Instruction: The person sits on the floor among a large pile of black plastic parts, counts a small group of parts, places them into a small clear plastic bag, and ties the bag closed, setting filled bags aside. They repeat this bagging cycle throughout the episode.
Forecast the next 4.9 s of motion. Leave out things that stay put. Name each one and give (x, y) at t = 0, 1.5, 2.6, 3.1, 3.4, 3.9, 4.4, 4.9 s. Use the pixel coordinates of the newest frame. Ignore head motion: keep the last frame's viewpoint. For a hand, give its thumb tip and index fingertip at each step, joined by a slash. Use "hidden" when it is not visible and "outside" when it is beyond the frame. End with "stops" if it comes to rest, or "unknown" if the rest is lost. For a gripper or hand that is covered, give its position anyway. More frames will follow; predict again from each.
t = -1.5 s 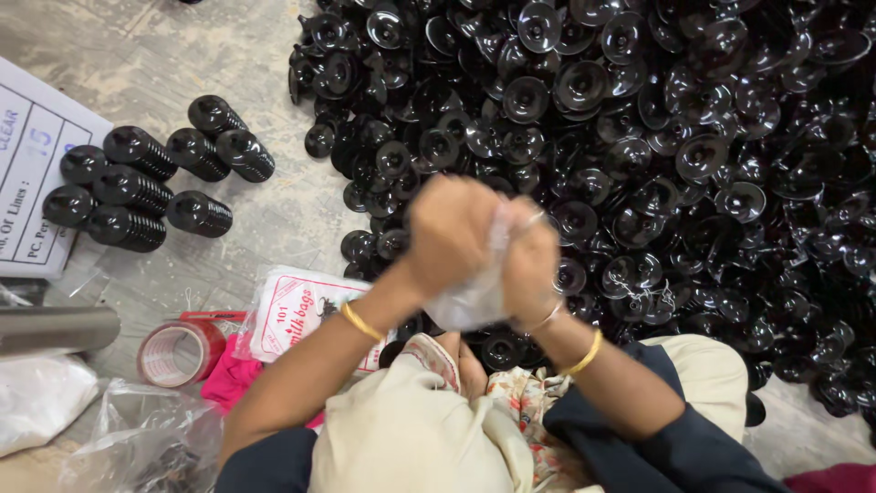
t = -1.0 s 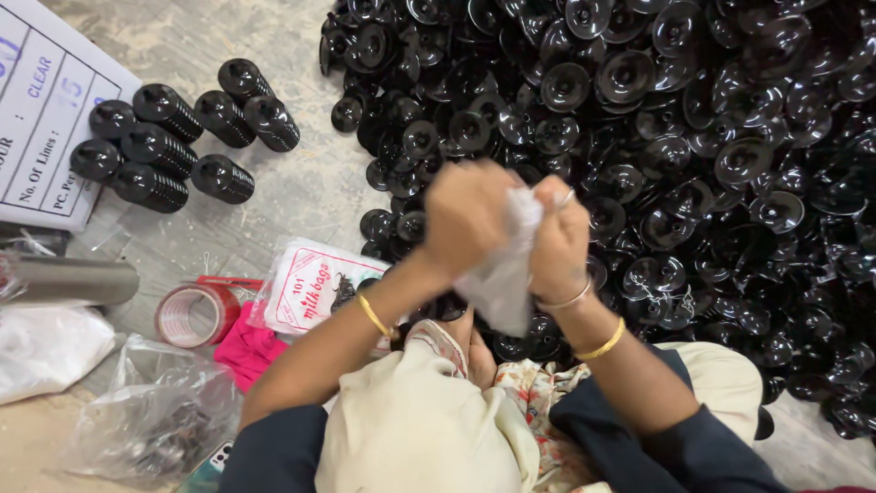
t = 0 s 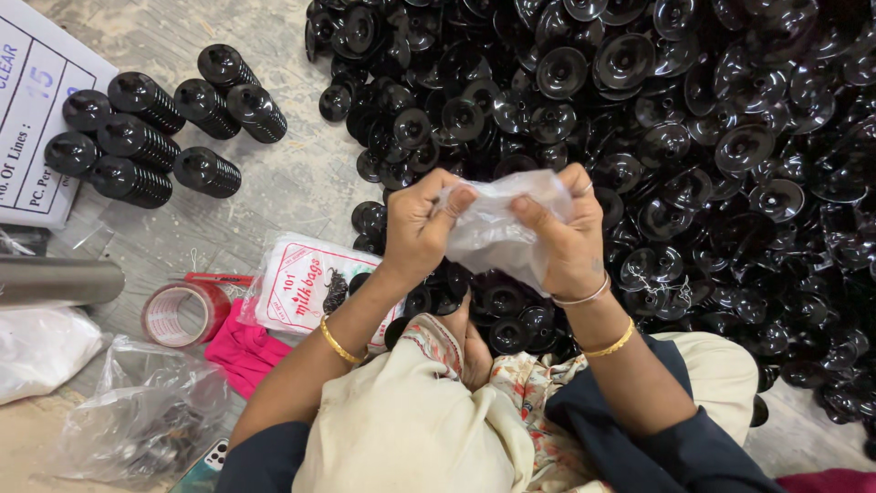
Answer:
stack of black plastic discs: (207, 173) (343, 199) (375, 193) (375, 193) (376, 205) (558, 344) hidden hidden
small clear plastic bag: hidden hidden (423, 260) (382, 212) (383, 221) (485, 266) outside outside
bunch of clear plastic bags: (504, 226) (512, 265) (508, 281) (462, 223) (465, 224) (544, 266) outside outside
left hand: (472, 189)/(469, 198) (379, 187)/(351, 164) (386, 252)/(381, 236) (344, 172)/(350, 181) (345, 182)/(360, 185) (470, 243)/(475, 248) outside outside
right hand: (519, 201)/(544, 190) (523, 206)/(528, 198) (464, 235)/(478, 235) (389, 176)/(400, 185) (381, 177)/(394, 193) (522, 227)/(524, 234) outside outside

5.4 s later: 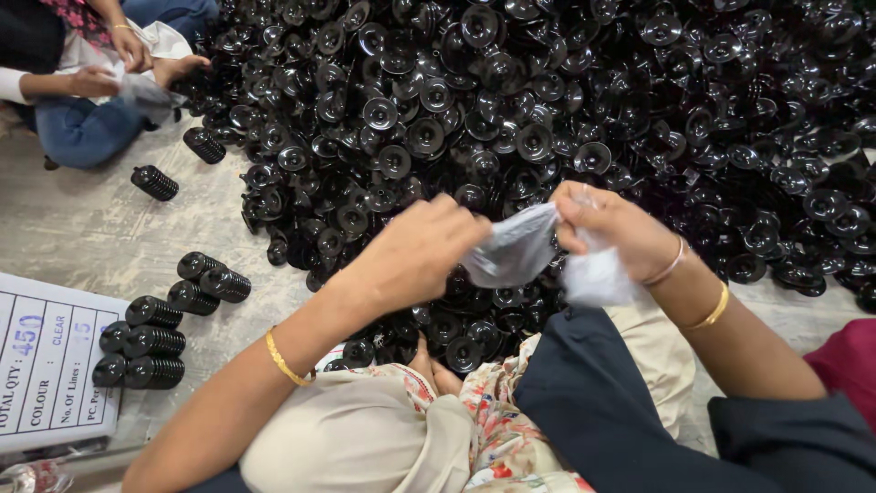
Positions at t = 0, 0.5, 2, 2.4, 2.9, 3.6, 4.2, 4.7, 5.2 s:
stack of black plastic discs: (506, 253) (577, 226) (644, 135) (667, 149) (690, 134) (655, 136) (668, 154) (658, 187) (644, 183)
small clear plastic bag: (511, 248) (550, 230) (573, 191) (574, 201) (582, 193) (584, 176) (586, 191) (566, 231) (564, 225)
bunch of clear plastic bags: (597, 274) (586, 288) (670, 194) (615, 248) (609, 238) (601, 207) (620, 231) (600, 234) (596, 230)
left hand: (446, 262)/(485, 232) (529, 276)/(538, 266) (564, 213)/(565, 203) (569, 216)/(573, 208) (575, 198)/(582, 188) (551, 207)/(567, 195) (570, 219)/(589, 202) (574, 203)/(594, 195) (581, 181)/(587, 174)
right hand: (556, 203)/(552, 220) (558, 197)/(552, 210) (577, 204)/(585, 177) (589, 211)/(581, 183) (591, 207)/(592, 175) (607, 167)/(606, 161) (605, 179)/(607, 173) (577, 189)/(581, 184) (587, 187)/(593, 179)

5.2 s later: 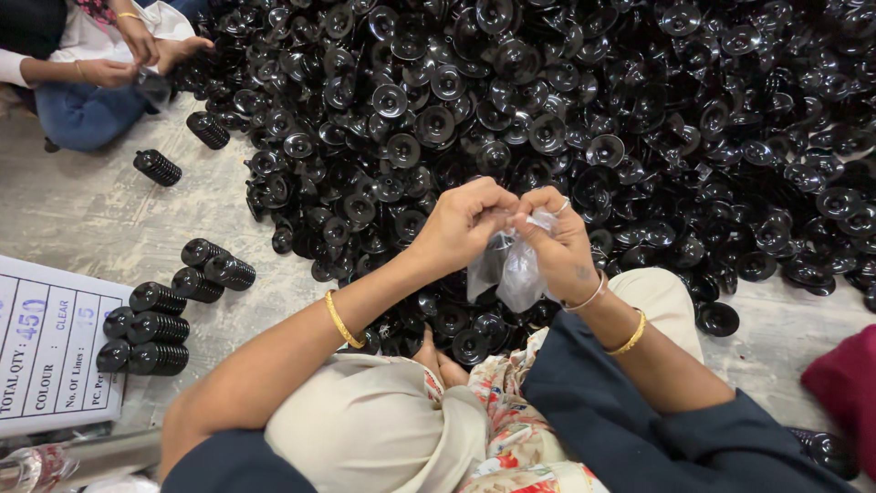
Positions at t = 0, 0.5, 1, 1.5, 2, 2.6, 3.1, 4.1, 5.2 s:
stack of black plastic discs: (491, 260) (500, 269) (517, 233) (518, 211) (528, 232) (496, 229) (365, 281) hidden hidden
stack of black plastic discs: (231, 273) (231, 273) (231, 273) (231, 273) (231, 273) (231, 273) (231, 273) (231, 273) (318, 280)
small clear plastic bag: (489, 263) (493, 277) (515, 236) (518, 211) (526, 236) (494, 235) (365, 278) hidden hidden
bunch of clear plastic bags: (523, 268) (553, 280) (533, 264) (542, 262) (540, 267) (553, 257) (573, 245) (489, 240) (407, 261)
left hand: (505, 217)/(512, 210) (492, 234)/(514, 225) (507, 228)/(519, 218) (511, 221)/(516, 206) (519, 227)/(531, 214) (472, 179)/(471, 173) (333, 274)/(330, 275) (0, 390)/outside (330, 288)/(314, 268)
right hand: (515, 222)/(521, 214) (527, 226)/(533, 195) (528, 228)/(553, 200) (537, 213)/(544, 195) (543, 230)/(545, 209) (549, 207)/(556, 201) (573, 195)/(562, 184) (473, 204)/(467, 204) (401, 228)/(410, 229)

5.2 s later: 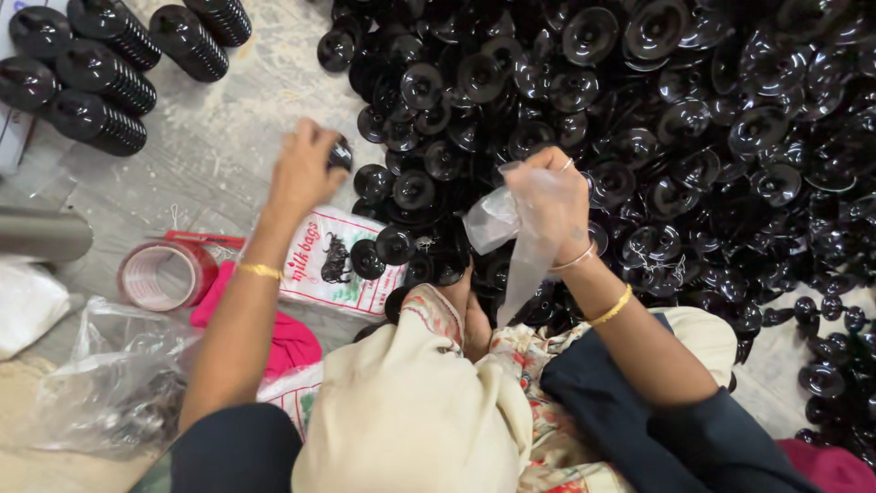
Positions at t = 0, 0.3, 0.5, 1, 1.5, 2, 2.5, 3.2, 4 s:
stack of black plastic discs: (337, 156) (349, 157) (349, 157) (349, 157) (349, 157) (349, 157) (349, 157) (349, 157) (425, 171)
small clear plastic bag: (531, 253) (519, 226) (510, 229) (510, 234) (500, 233) (480, 243) (422, 248) (357, 168) (428, 165)
bunch of clear plastic bags: (493, 219) (489, 205) (478, 207) (491, 226) (485, 215) (521, 291) (480, 251) (457, 169) (494, 175)
left hand: (344, 171)/(335, 132) (446, 171)/(430, 142) (489, 196)/(474, 167) (494, 196)/(489, 185) (493, 222)/(485, 185) (450, 203)/(452, 171) (391, 209)/(390, 197) (322, 131)/(324, 141) (408, 159)/(409, 163)
right hand: (511, 172)/(521, 178) (495, 159)/(508, 163) (492, 162)/(499, 155) (501, 158)/(495, 176) (508, 139)/(492, 164) (493, 161)/(493, 189) (457, 206)/(483, 210) (375, 137)/(380, 129) (478, 125)/(475, 142)

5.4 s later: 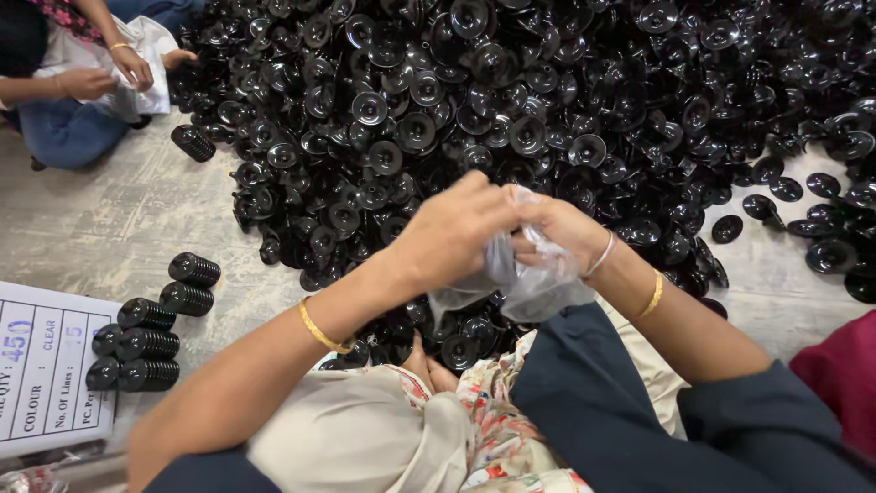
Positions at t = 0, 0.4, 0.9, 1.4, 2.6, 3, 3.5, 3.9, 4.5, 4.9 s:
stack of black plastic discs: (486, 263) (480, 248) (491, 210) (501, 209) (506, 224) (516, 233) (515, 219) (507, 254) (512, 233) (526, 201)
small clear plastic bag: (472, 274) (476, 252) (491, 210) (499, 217) (506, 223) (514, 233) (515, 216) (504, 256) (509, 232) (526, 200)
bunch of clear plastic bags: (545, 281) (535, 275) (532, 254) (549, 258) (585, 245) (573, 248) (560, 229) (539, 257) (567, 235) (634, 208)
left hand: (494, 237)/(510, 229) (487, 207)/(490, 188) (488, 200)/(489, 192) (486, 216)/(505, 202) (497, 213)/(504, 203) (495, 225)/(512, 206) (501, 245)/(508, 229) (500, 210)/(506, 202) (498, 226)/(517, 205) (517, 217)/(517, 203)
right hand: (509, 197)/(509, 205) (512, 197)/(508, 211) (505, 212)/(510, 188) (519, 203)/(523, 181) (528, 204)/(523, 171) (536, 202)/(536, 199) (537, 183)/(537, 186) (520, 209)/(520, 209) (522, 221)/(541, 182) (532, 206)/(550, 187)

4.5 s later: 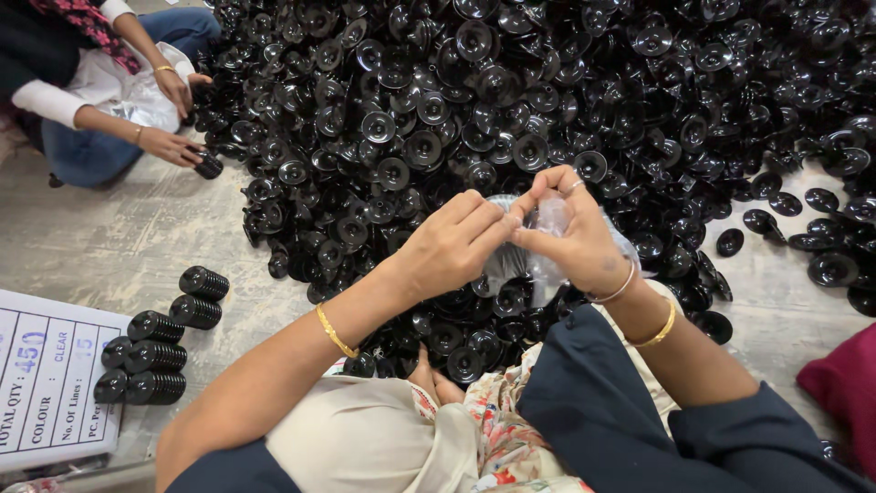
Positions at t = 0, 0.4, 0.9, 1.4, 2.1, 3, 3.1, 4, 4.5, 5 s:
stack of black plastic discs: (506, 244) (519, 212) (511, 260) (504, 263) (397, 265) outside outside hidden hidden hidden
stack of black plastic discs: (155, 388) (155, 388) (155, 388) (155, 388) (155, 388) (155, 388) (155, 388) (153, 372) (228, 341) (260, 322)
small clear plastic bag: (504, 244) (519, 212) (511, 262) (504, 263) (395, 261) outside outside hidden hidden hidden
bunch of clear plastic bags: (561, 246) (625, 219) (563, 257) (540, 250) (588, 249) (504, 262) (510, 267) (439, 289) (372, 314) (356, 306)
left hand: (493, 238)/(511, 216) (511, 229)/(511, 214) (493, 229)/(495, 211) (489, 234)/(499, 213) (376, 260)/(373, 257) outside outside (167, 361)/(126, 356) (246, 342)/(226, 329) (310, 297)/(302, 291)
right hand: (517, 233)/(535, 194) (526, 218)/(543, 198) (525, 225)/(516, 204) (523, 224)/(527, 213) (585, 211)/(573, 194) (493, 224)/(491, 220) (493, 223)/(492, 222) (426, 256)/(422, 246) (355, 288)/(354, 284) (335, 281)/(340, 280)

